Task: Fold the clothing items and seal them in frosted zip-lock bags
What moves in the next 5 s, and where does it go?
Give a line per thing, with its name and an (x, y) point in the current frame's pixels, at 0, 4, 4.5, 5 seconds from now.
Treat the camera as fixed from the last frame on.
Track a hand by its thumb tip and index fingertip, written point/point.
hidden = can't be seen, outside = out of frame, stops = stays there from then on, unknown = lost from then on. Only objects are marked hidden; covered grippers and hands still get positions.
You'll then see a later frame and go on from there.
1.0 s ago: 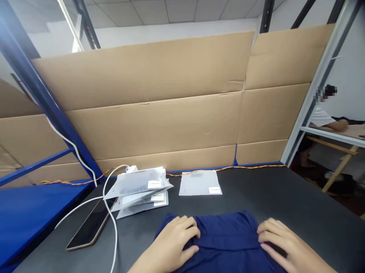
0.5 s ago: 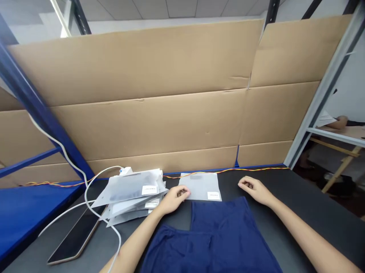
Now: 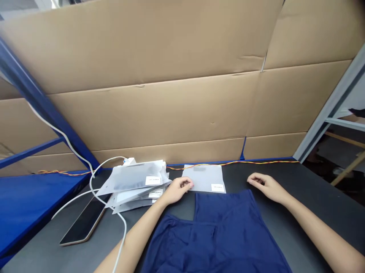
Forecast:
navy blue garment: (217, 237) (268, 225) (258, 189) (222, 181)
frosted zip-lock bag: (204, 179) (206, 189) (205, 228) (214, 236)
left hand: (193, 184)/(193, 189) (206, 208)/(207, 198) (194, 205)/(197, 199) (204, 209)/(206, 212)
right hand: (248, 180)/(249, 184) (274, 223)/(274, 222) (256, 184)/(256, 180) (228, 180)/(226, 175)

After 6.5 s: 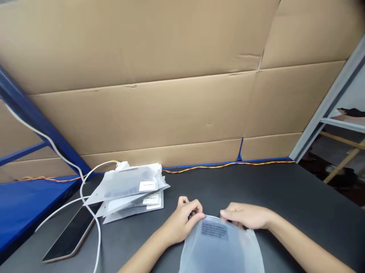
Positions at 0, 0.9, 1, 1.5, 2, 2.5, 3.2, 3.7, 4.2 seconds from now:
navy blue garment: (220, 246) (209, 250) (207, 249) (224, 226) (125, 168) hidden hidden hidden hidden
frosted zip-lock bag: (221, 249) (212, 247) (208, 246) (227, 224) (128, 167) (120, 180) (119, 176) stops
left hand: (203, 213)/(201, 219) (209, 218)/(209, 222) (210, 222)/(208, 224) (193, 210)/(191, 215) (190, 204)/(193, 204) (189, 209)/(193, 210) (200, 189)/(202, 179) stops
right hand: (220, 212)/(227, 230) (209, 223)/(208, 216) (208, 220)/(211, 217) (233, 195)/(228, 187) (147, 152)/(148, 146) (147, 166)/(149, 160) (210, 185)/(204, 177) stops

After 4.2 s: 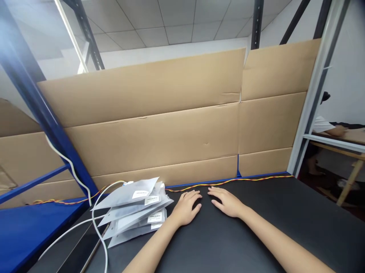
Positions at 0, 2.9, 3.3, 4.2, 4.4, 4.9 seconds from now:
navy blue garment: hidden (203, 202) (221, 231) (201, 220) (200, 224) (202, 227)
frosted zip-lock bag: (128, 194) (204, 202) (226, 232) (204, 225) (203, 229) (205, 231)
right hand: (214, 202)/(208, 194) (218, 190)/(215, 185) (240, 217)/(231, 209) (223, 213)/(224, 215) (232, 222)/(235, 225) (216, 213)/(209, 208)

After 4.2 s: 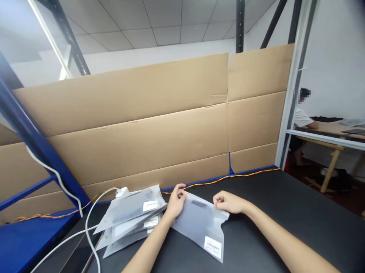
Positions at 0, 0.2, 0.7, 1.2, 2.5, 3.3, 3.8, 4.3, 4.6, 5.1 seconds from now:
navy blue garment: (197, 220) (196, 224) (198, 226) (198, 230) (240, 194) (250, 221) (228, 241) (210, 254) (219, 248) (210, 253)
frosted zip-lock bag: (200, 224) (199, 228) (201, 230) (201, 233) (240, 200) (245, 186) stops
left hand: (190, 196)/(190, 189) (187, 196)/(188, 191) (190, 197)/(192, 193) (193, 199)/(196, 199) (233, 230)/(236, 209) (237, 206)/(241, 199) (219, 239)/(218, 219) outside/(188, 250) (190, 250)/(191, 240) (174, 264)/(176, 252)
right hand: (217, 210)/(219, 212) (226, 218)/(229, 221) (211, 211)/(204, 207) (214, 214)/(206, 207) (245, 185)/(243, 180) (262, 219)/(258, 213) (237, 241)/(235, 228) (237, 248)/(231, 241) (246, 242)/(241, 234) (252, 240)/(251, 242)

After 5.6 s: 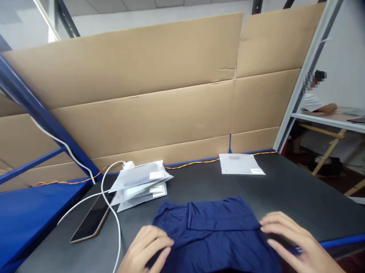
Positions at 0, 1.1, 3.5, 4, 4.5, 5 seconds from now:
navy blue garment: (214, 237) (209, 213) (219, 209) (213, 209) (224, 204) (283, 202)
right hand: (269, 247)/(260, 236) (231, 168)/(233, 173) unknown

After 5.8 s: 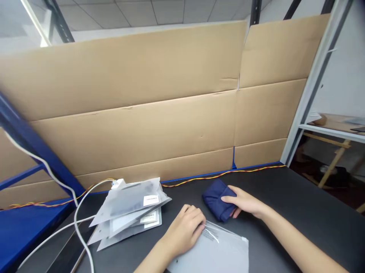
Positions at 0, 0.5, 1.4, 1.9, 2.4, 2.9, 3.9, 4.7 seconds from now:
navy blue garment: (220, 199) (218, 208) (219, 227) (215, 242) (216, 262) (213, 251) (205, 249) (207, 255)
frosted zip-lock bag: (214, 252) (210, 246) (208, 262) (207, 267) outside (216, 258) (192, 251) (206, 260)
left hand: (203, 224)/(205, 229) (203, 222)/(203, 225) (202, 221)/(203, 224) (199, 217)/(203, 222) (199, 219)/(200, 224) (199, 225)/(203, 220) (196, 221)/(200, 217) (199, 225)/(198, 228)
right hand: (222, 197)/(221, 193) (224, 215)/(214, 197) (220, 220)/(214, 214) (217, 218)/(215, 216) (220, 220)/(225, 234) (219, 214)/(216, 208) (215, 211)/(213, 202) (211, 211)/(211, 204)

